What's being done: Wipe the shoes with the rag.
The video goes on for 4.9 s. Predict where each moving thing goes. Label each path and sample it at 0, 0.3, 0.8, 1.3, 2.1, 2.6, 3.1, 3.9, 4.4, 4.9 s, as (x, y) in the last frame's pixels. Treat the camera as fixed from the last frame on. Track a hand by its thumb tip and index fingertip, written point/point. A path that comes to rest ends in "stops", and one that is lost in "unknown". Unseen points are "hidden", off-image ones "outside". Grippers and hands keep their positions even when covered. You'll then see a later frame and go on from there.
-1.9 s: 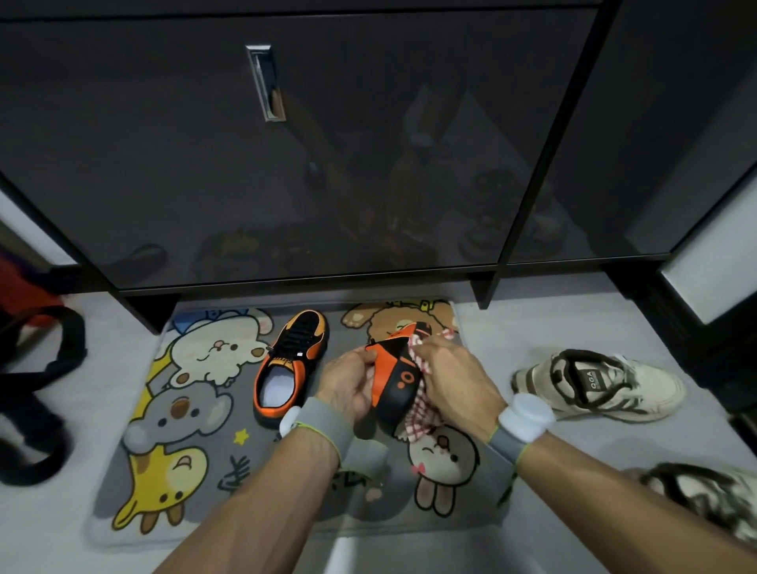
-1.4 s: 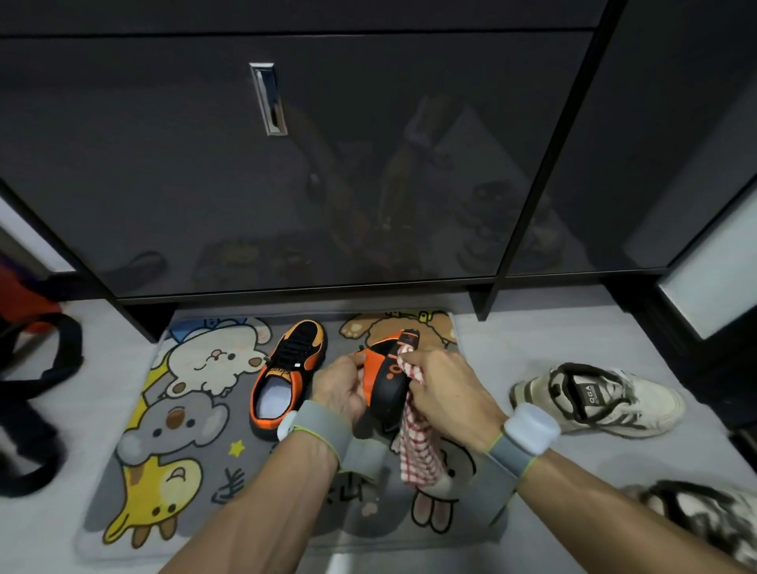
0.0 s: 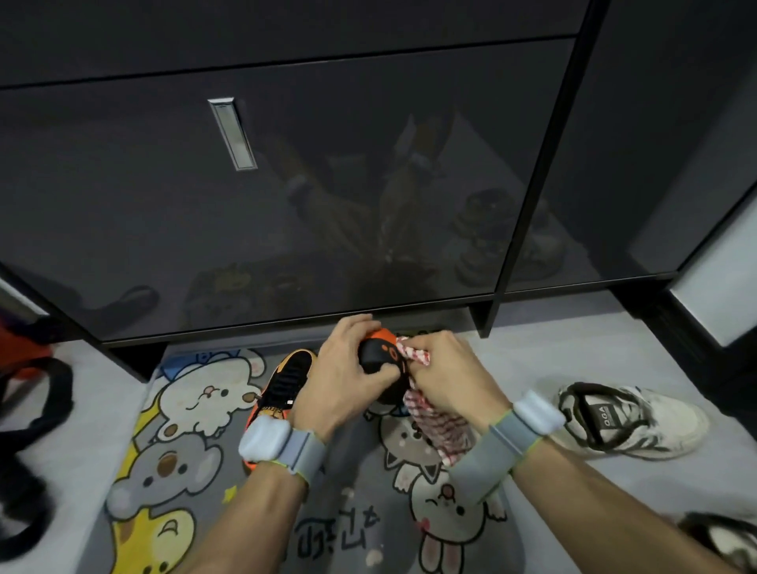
orange and black sneaker: (382, 365) (392, 359) (384, 363) (392, 363) (406, 353) (416, 353) (423, 357) (420, 354) (416, 352) (417, 362)
red and white checkered rag: (433, 411) (419, 403) (418, 406) (428, 402) (418, 404) (437, 403) (462, 394) (455, 393) (444, 406) (458, 400)
left hand: (394, 369)/(385, 328) (408, 380)/(387, 315) (396, 383)/(384, 320) (404, 375)/(376, 294) (407, 369)/(400, 316) (428, 368)/(410, 308) (438, 367)/(425, 302) (443, 365)/(417, 338) (447, 369)/(416, 342) (444, 384)/(418, 350)
right hand: (415, 362)/(394, 349) (412, 343)/(390, 322) (404, 351)/(379, 329) (410, 342)/(383, 331) (438, 361)/(417, 328) (446, 344)/(418, 320) (451, 337)/(415, 321) (451, 351)/(414, 336) (454, 335)/(421, 320) (450, 338)/(412, 325)

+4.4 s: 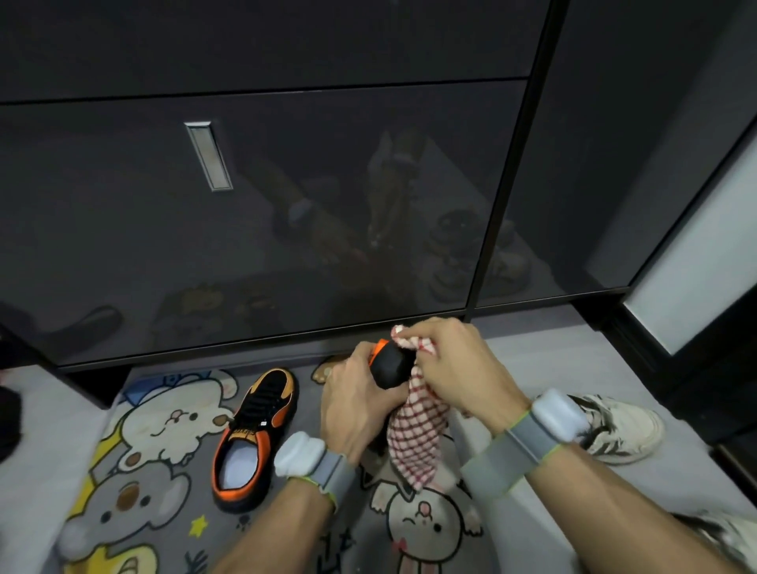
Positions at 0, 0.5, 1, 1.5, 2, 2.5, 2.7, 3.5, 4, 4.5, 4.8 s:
orange and black sneaker: (390, 368) (392, 377) (385, 384) (391, 386) (376, 399) (367, 396) (367, 400) (373, 437) (372, 472) (371, 467) (373, 462)
red and white checkered rag: (419, 420) (432, 414) (396, 365) (401, 350) (394, 359) (389, 353) (374, 329) (400, 357) (401, 388) (401, 415) (403, 431)
left hand: (421, 383)/(390, 358) (419, 398)/(392, 365) (410, 395)/(386, 360) (407, 402)/(389, 334) (383, 379)/(353, 349) (375, 383)/(342, 328) (371, 378)/(352, 329) (391, 404)/(365, 347) (385, 427)/(376, 382) (386, 414)/(367, 370) (387, 420)/(366, 374)
right hand: (426, 350)/(395, 336) (423, 353)/(387, 341) (407, 378)/(372, 363) (406, 377)/(385, 345) (387, 384)/(368, 345) (381, 394)/(358, 340) (375, 371)/(359, 313) (389, 398)/(364, 337) (394, 419)/(376, 369) (395, 412)/(383, 369) (397, 410)/(382, 373)

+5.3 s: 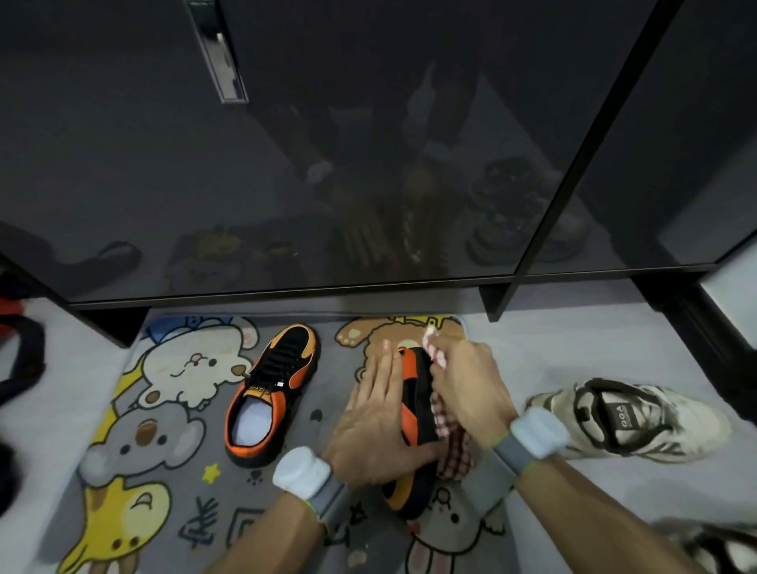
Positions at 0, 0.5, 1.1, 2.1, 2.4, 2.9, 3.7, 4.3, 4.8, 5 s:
orange and black sneaker: (414, 428) (416, 427) (404, 427) (403, 430) (402, 431) (397, 426) (391, 383) (399, 377) (400, 380) (394, 391)
red and white checkered rag: (446, 420) (449, 431) (439, 422) (436, 404) (436, 432) (424, 425) (419, 448) (435, 435) (432, 439) (423, 442)
left hand: (446, 441)/(397, 344) (447, 457)/(391, 347) (436, 450)/(379, 347) (438, 457)/(383, 364) (434, 455)/(385, 362) (425, 456)/(387, 357) (392, 428)/(372, 355) (399, 419)/(369, 348) (401, 435)/(378, 355) (406, 435)/(377, 356)
right hand: (443, 359)/(428, 348) (434, 378)/(424, 365) (427, 355)/(413, 342) (430, 394)/(418, 375) (434, 396)/(426, 395) (419, 393)/(409, 374) (410, 386)/(400, 363) (400, 399)/(385, 356) (403, 398)/(388, 351) (415, 385)/(402, 348)

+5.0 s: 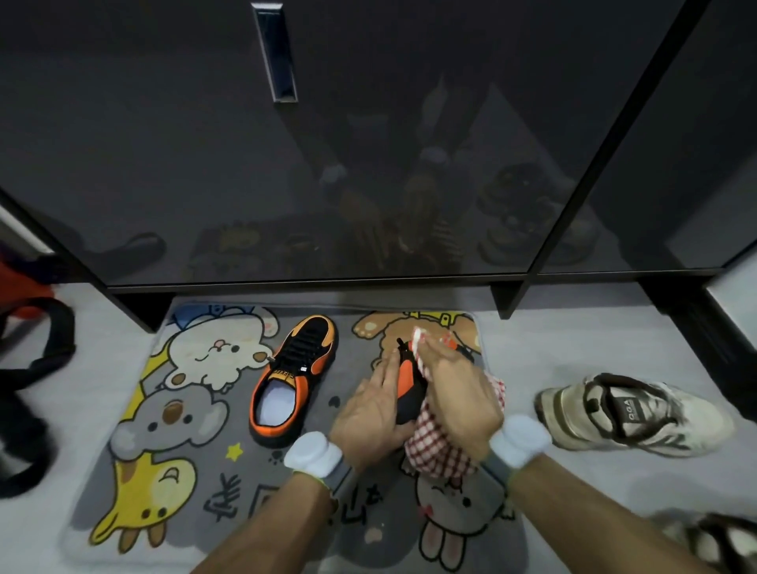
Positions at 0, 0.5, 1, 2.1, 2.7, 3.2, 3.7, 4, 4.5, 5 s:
orange and black sneaker: (412, 379) (411, 381) (415, 371) (403, 360) (431, 362) (445, 356) (450, 352) (459, 350) (463, 335) (460, 349)
red and white checkered rag: (440, 426) (439, 427) (442, 428) (428, 430) (443, 430) (436, 443) (455, 444) (466, 443) (477, 410) (459, 395)
left hand: (423, 420)/(396, 345) (419, 422)/(397, 343) (412, 417)/(390, 341) (410, 378)/(366, 348) (441, 391)/(408, 331) (441, 377)/(409, 324) (458, 372)/(412, 327) (467, 371)/(422, 324) (473, 355)/(417, 283) (473, 376)/(408, 283)
right hand: (433, 373)/(420, 338) (438, 370)/(428, 351) (440, 398)/(429, 356) (425, 376)/(405, 336) (453, 368)/(444, 344) (437, 385)/(428, 346) (470, 369)/(454, 350) (472, 375)/(470, 369) (481, 352)/(469, 328) (455, 367)/(438, 312)

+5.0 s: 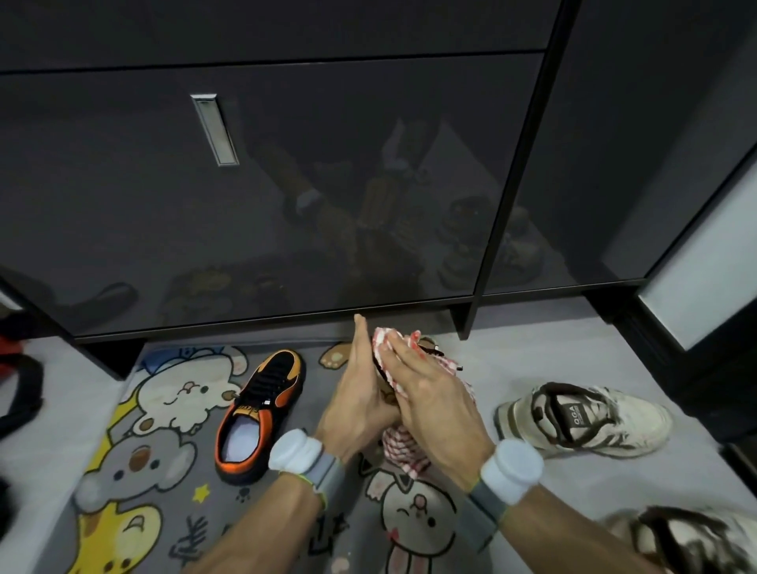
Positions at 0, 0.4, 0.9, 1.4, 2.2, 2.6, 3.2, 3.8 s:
orange and black sneaker: (393, 369) (390, 365) (373, 357) (363, 373) (356, 365) (365, 373) (370, 421) (364, 448)
red and white checkered rag: (405, 414) (410, 417) (394, 421) (393, 425) (382, 428) (394, 441) (454, 416) (407, 439)
left hand: (418, 395)/(355, 313) (403, 390)/(374, 326) (381, 386)/(340, 315) (351, 402)/(356, 338) (361, 393)/(353, 332) (332, 381)/(316, 364) (358, 358)/(358, 353) (336, 387)/(333, 382)
right hand: (400, 388)/(380, 338) (391, 380)/(371, 335) (383, 387)/(362, 346) (394, 361)/(373, 331) (380, 372)/(360, 326) (412, 401)/(389, 372) (444, 343)/(443, 316) (375, 385)/(368, 363)

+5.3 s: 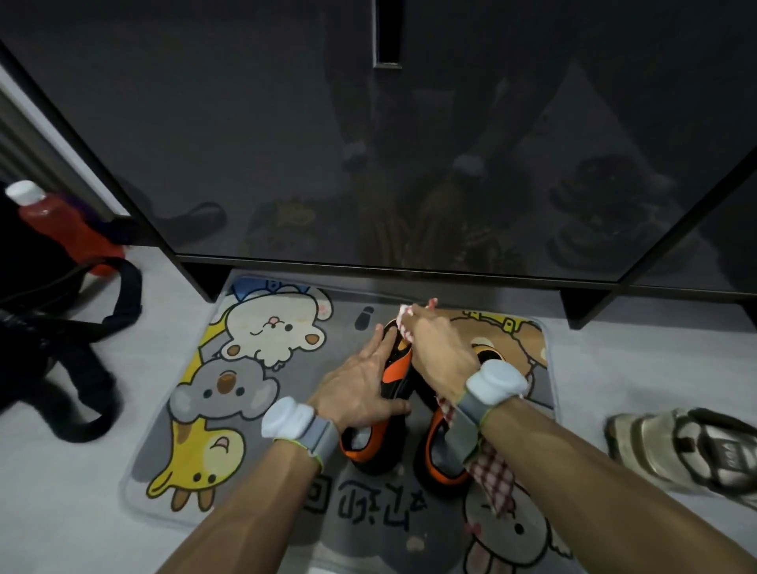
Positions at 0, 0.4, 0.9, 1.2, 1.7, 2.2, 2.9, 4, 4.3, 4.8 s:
red and white checkered rag: (479, 456) (480, 454) (481, 453) (449, 403) (446, 401) (473, 382) stops
left hand: (411, 405)/(396, 320) (406, 399)/(389, 319) (403, 398)/(385, 320) (401, 398)/(384, 320) (404, 399)/(387, 320) (404, 398)/(386, 320) (402, 398)/(383, 318) (404, 399)/(379, 322) (401, 398)/(376, 340) (403, 401)/(380, 341)
right hand: (426, 334)/(405, 318) (424, 336)/(409, 314) (423, 341)/(408, 319) (430, 347)/(423, 347) (431, 337)/(420, 327) (420, 351)/(414, 336) (418, 351)/(415, 338) (410, 362)/(404, 328) (404, 380)/(397, 339) (401, 366)/(390, 355)

